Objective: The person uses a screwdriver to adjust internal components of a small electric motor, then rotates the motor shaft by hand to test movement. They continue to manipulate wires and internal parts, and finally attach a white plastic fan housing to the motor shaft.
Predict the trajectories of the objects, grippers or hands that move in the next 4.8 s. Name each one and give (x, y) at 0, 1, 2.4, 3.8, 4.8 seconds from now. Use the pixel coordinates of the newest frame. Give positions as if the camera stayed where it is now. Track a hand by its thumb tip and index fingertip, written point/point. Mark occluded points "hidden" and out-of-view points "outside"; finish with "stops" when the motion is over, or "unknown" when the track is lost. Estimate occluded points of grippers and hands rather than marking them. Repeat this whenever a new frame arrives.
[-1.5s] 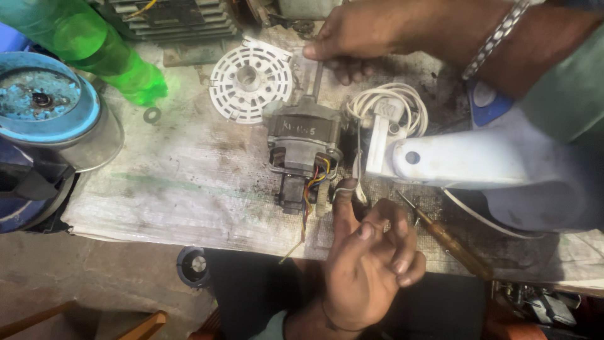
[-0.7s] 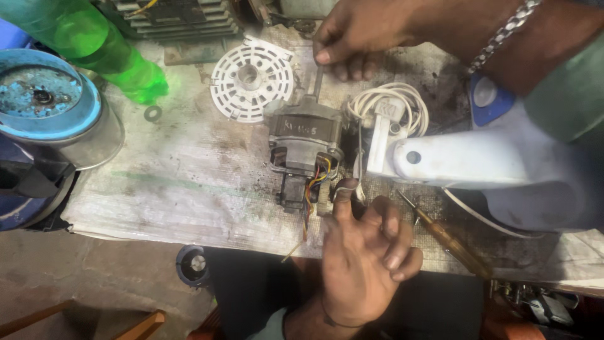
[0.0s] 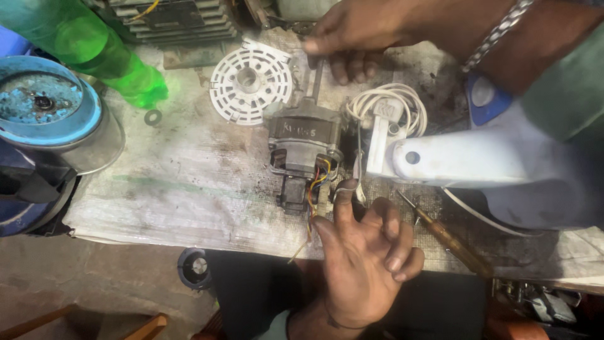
left hand: (312, 219)/(356, 180) (353, 218)/(359, 180) (366, 223)/(357, 180) (371, 227)/(365, 182) (322, 224)/(360, 183)
right hand: (311, 46)/(334, 75) (306, 56)/(337, 80) (310, 49)/(325, 73) (311, 59)/(333, 75) (307, 57)/(338, 79)

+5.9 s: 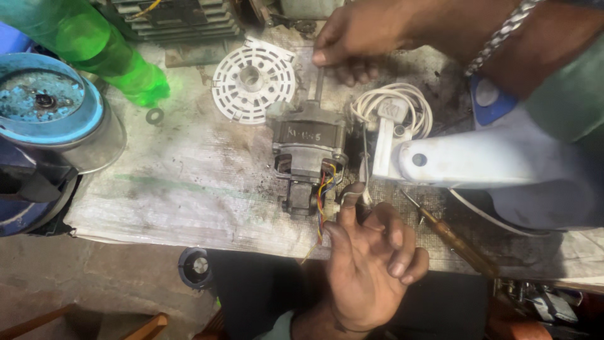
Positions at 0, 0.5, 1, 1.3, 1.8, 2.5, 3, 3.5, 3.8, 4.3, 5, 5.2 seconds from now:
left hand: (326, 221)/(364, 187) (327, 220)/(363, 187) (326, 219)/(361, 189) (328, 219)/(364, 188) (328, 218)/(362, 193) (314, 224)/(364, 183) (310, 237)/(360, 186) stops
right hand: (309, 56)/(336, 79) (311, 46)/(342, 76) (313, 55)/(337, 77) (309, 59)/(332, 82) (317, 66)/(333, 81) (315, 52)/(348, 75) (320, 57)/(340, 74) (313, 59)/(338, 75) (317, 57)/(333, 73) (311, 63)/(333, 81) (308, 46)/(337, 66) (314, 61)/(328, 75)

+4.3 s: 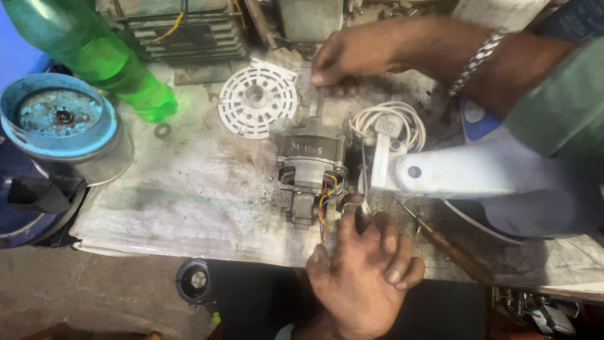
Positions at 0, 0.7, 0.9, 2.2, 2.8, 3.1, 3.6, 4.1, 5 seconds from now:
right hand: (310, 83)/(330, 99) (307, 67)/(334, 85) (313, 81)/(326, 94) (312, 78)/(339, 93) (314, 79)/(346, 93) (320, 80)/(334, 94) (321, 83)/(331, 95) (317, 77)/(334, 94) (317, 79)/(336, 98)

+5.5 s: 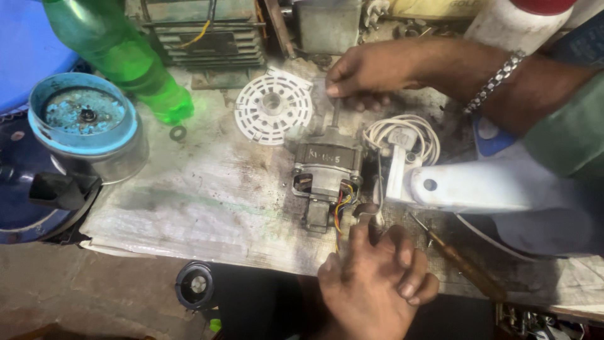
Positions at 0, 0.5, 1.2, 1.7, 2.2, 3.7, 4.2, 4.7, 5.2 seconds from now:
left hand: (325, 256)/(374, 208) (318, 256)/(369, 216) (317, 252)/(370, 217) (317, 254)/(367, 219) (316, 253)/(369, 215) (370, 258)/(353, 239) (351, 234)/(356, 201) (348, 235)/(355, 212) (350, 230)/(352, 214)
right hand: (328, 92)/(346, 108) (334, 95)/(345, 108) (331, 85)/(360, 105) (333, 91)/(349, 109) (333, 93)/(345, 106) (469, 100)/(471, 68) (456, 268)/(437, 228) (447, 262)/(439, 235) (376, 234)/(379, 217)

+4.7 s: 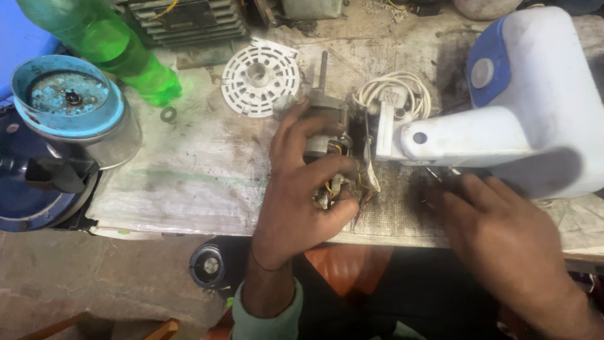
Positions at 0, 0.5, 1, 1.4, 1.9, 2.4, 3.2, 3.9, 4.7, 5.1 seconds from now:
screwdriver with amber handle: (433, 176) (433, 176) (433, 176) (433, 176) (433, 176) (464, 205) (411, 177) (409, 181) (401, 186) (401, 186)
left hand: (343, 200)/(349, 177) (346, 195)/(345, 178) (348, 196)/(347, 177) (349, 200)/(348, 172) (356, 194)/(356, 185) (355, 190)/(355, 181) (353, 191)/(352, 180) stops
right hand: (448, 221)/(438, 195) (371, 197)/(373, 179) (362, 192)/(364, 174) (363, 195)/(369, 176) (371, 196)/(402, 177) (472, 214)/(478, 195) (438, 203)/(433, 168) (424, 203)/(424, 172) (412, 199)/(424, 175) (408, 201)/(423, 177)

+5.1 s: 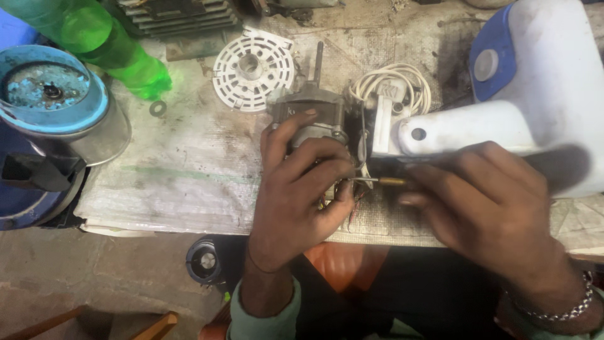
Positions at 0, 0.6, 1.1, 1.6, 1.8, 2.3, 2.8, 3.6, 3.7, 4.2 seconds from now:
right hand: (405, 197)/(420, 173) (398, 199)/(419, 172) (403, 202)/(420, 176) (407, 202)/(423, 182) (402, 193)/(406, 172) (402, 197)/(408, 173) (406, 200)/(417, 178) (407, 193)/(412, 175) (401, 196)/(414, 176) (408, 201)/(415, 184)

